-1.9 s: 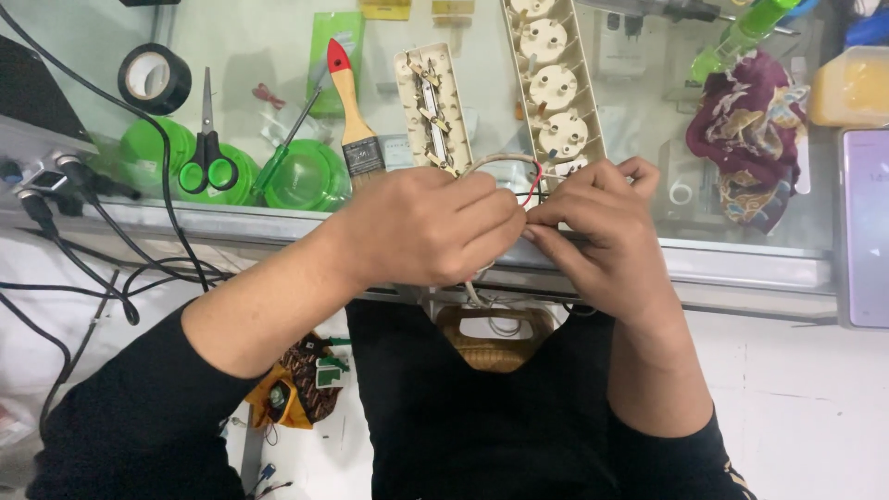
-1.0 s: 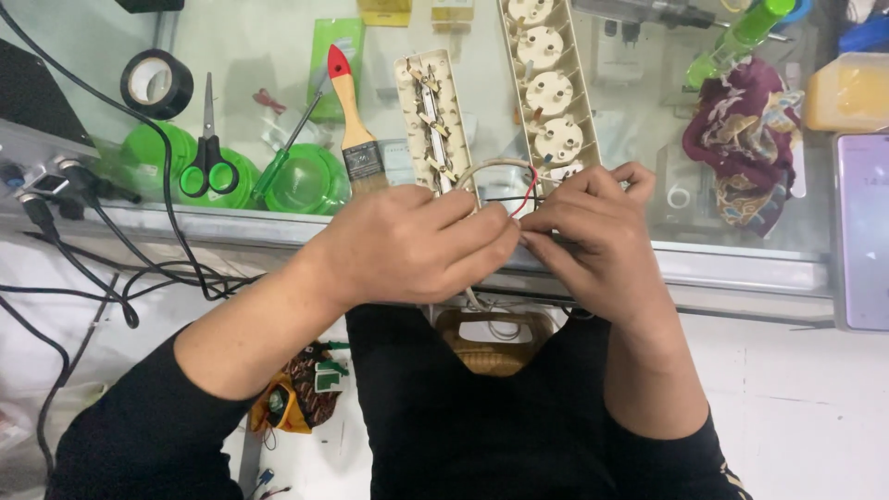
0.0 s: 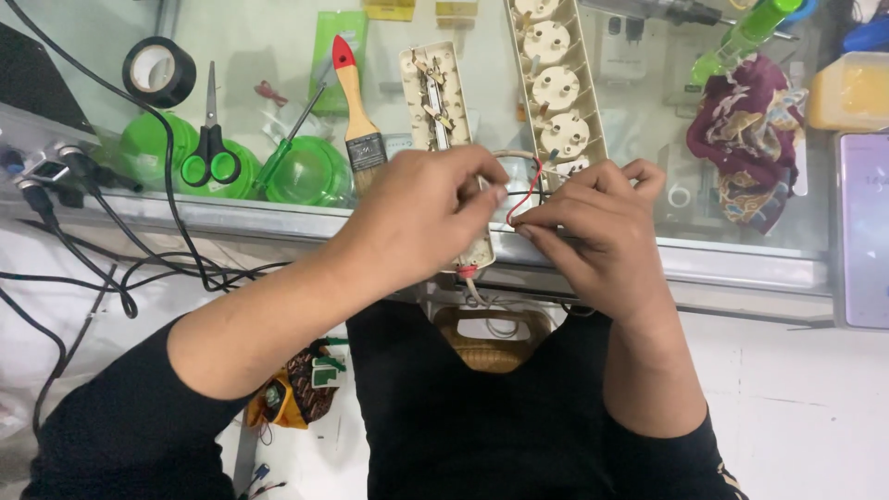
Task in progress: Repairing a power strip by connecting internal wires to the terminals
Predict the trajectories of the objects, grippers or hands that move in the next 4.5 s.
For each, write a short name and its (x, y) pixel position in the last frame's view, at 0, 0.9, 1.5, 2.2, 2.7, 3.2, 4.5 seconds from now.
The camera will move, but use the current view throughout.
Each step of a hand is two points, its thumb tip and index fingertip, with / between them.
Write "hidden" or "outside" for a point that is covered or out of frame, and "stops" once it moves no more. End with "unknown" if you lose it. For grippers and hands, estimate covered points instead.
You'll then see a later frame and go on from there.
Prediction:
left hand: (500, 195)/(505, 193) (507, 222)/(499, 222) (502, 202)/(516, 208) (501, 220)/(491, 243) (505, 217)/(516, 226) (502, 221)/(493, 233) (509, 214)/(502, 234)

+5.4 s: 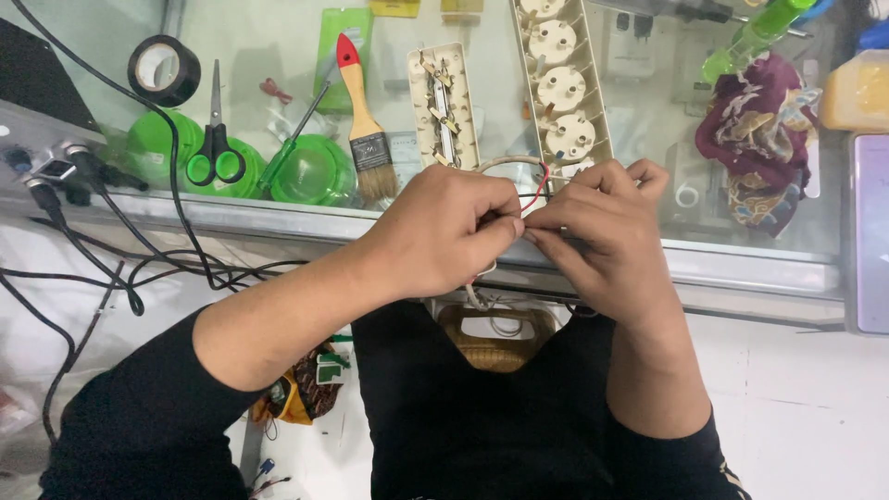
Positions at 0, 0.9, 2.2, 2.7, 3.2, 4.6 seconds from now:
left hand: (515, 226)/(498, 237) (523, 209)/(515, 216) (523, 211)/(514, 212) (515, 198)/(511, 188) (528, 219)/(513, 217) (512, 215)/(502, 226)

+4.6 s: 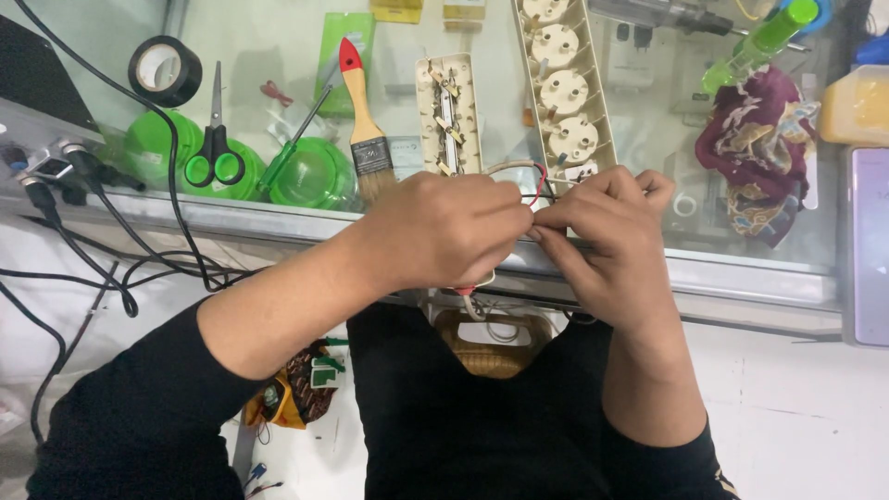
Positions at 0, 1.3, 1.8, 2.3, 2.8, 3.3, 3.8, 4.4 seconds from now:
left hand: (513, 221)/(503, 232) (506, 216)/(503, 237) (512, 206)/(510, 213) (513, 229)/(508, 243) (510, 219)/(510, 216) (527, 218)/(528, 204) (531, 222)/(533, 213) (526, 221)/(527, 214)

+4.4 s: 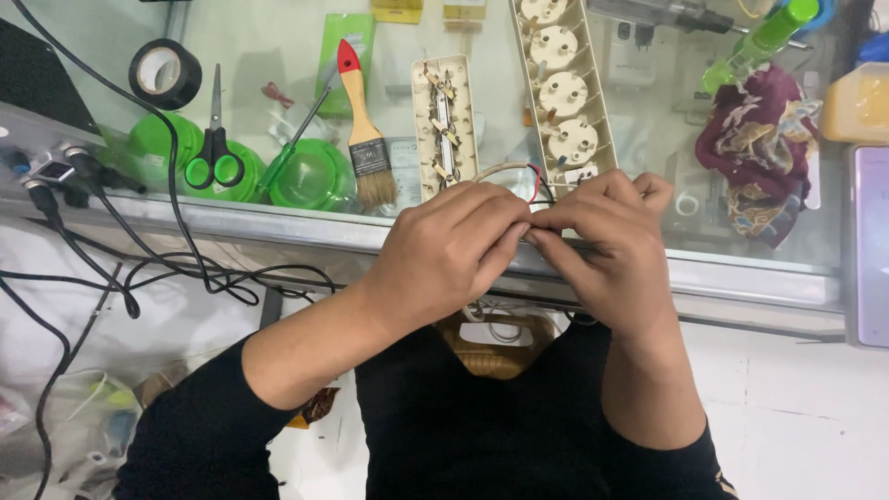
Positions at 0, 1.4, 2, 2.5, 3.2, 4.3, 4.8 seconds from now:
cream power strip cover with round sockets: (563, 92) (571, 73) (568, 26) (545, 16) (563, 11) (527, 39) (524, 36)
cream power strip base with metal contacts: (447, 169) (447, 169) (466, 185) (430, 177) (416, 104) (433, 154) (433, 154)
thin red wire: (536, 190) (557, 184) (580, 139) (534, 126) (568, 134) hidden hidden
left hand: (521, 223)/(522, 216) (549, 180)/(566, 179) (592, 130)/(604, 115) (525, 112)/(536, 104) (545, 142)/(557, 148) (541, 130)/(569, 130) (543, 125)/(554, 119)
right hand: (523, 226)/(531, 227) (562, 192)/(549, 188) (598, 133)/(569, 154) (585, 127)/(611, 79) (613, 113)/(617, 98) outside (612, 68)/(604, 67)

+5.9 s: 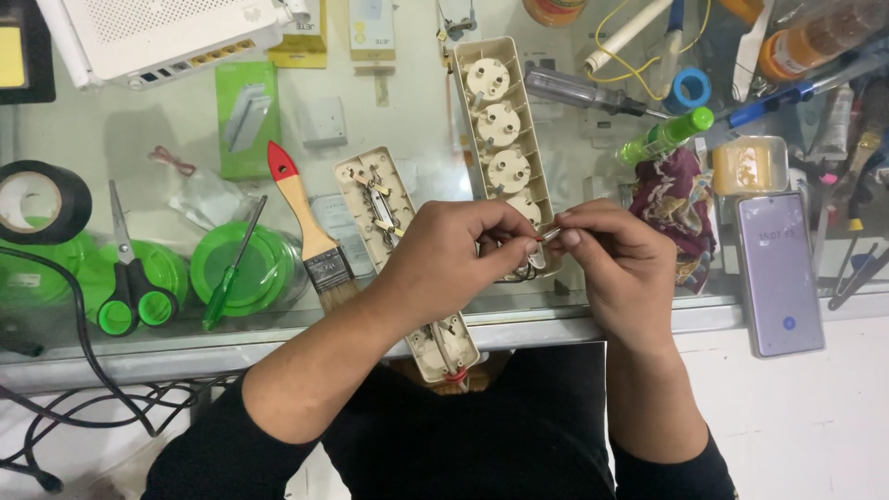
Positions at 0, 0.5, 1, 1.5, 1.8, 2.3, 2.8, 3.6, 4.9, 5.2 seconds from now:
small metal terminal piece: (550, 235) (544, 238) (543, 235) (549, 241) (547, 240) (549, 241) hidden hidden (603, 249) hidden
left hand: (527, 242)/(534, 240) (527, 253)/(532, 208) (519, 246)/(524, 210) (528, 251)/(526, 216) (528, 252)/(525, 215) (529, 252)/(530, 217) (537, 254)/(545, 221) (535, 253)/(537, 251) stops
right hand: (566, 232)/(566, 221) (544, 239)/(546, 232) (542, 240)/(544, 227) (547, 248)/(546, 232) (551, 246)/(548, 233) (544, 249)/(543, 235) (589, 247)/(584, 226) (562, 247)/(561, 260) (577, 270)/(655, 197) (591, 245)/(623, 201)

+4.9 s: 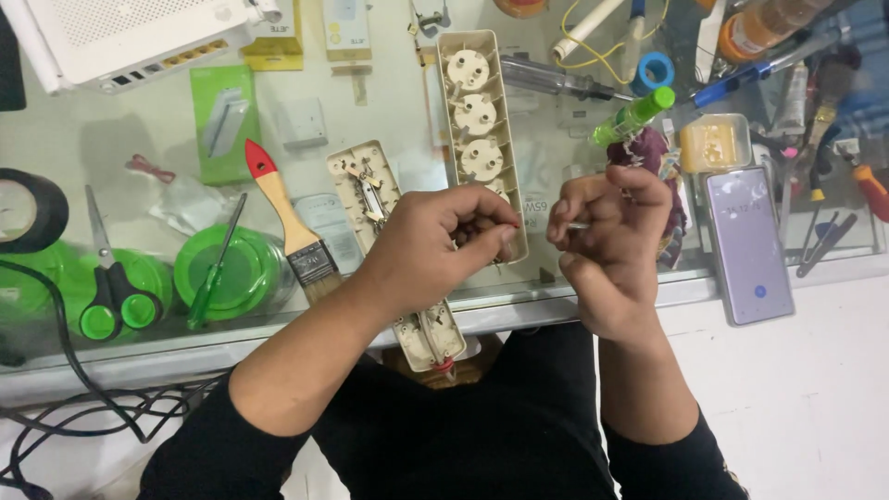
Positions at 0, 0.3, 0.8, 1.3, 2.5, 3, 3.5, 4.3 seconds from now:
small metal terminal piece: (576, 225) hidden hidden hidden hidden (530, 226) stops
left hand: (509, 234)/(517, 228) (507, 230)/(514, 229) (509, 235)/(522, 232) (517, 240)/(517, 203) (498, 225)/(509, 222) (510, 233)/(512, 232) stops
right hand: (554, 248)/(621, 171) (566, 223)/(593, 178) (520, 227)/(510, 219) (527, 224)/(524, 229) (570, 222)/(556, 182) (597, 184)/(606, 164) (548, 214)/(544, 198) (529, 232)/(542, 225)

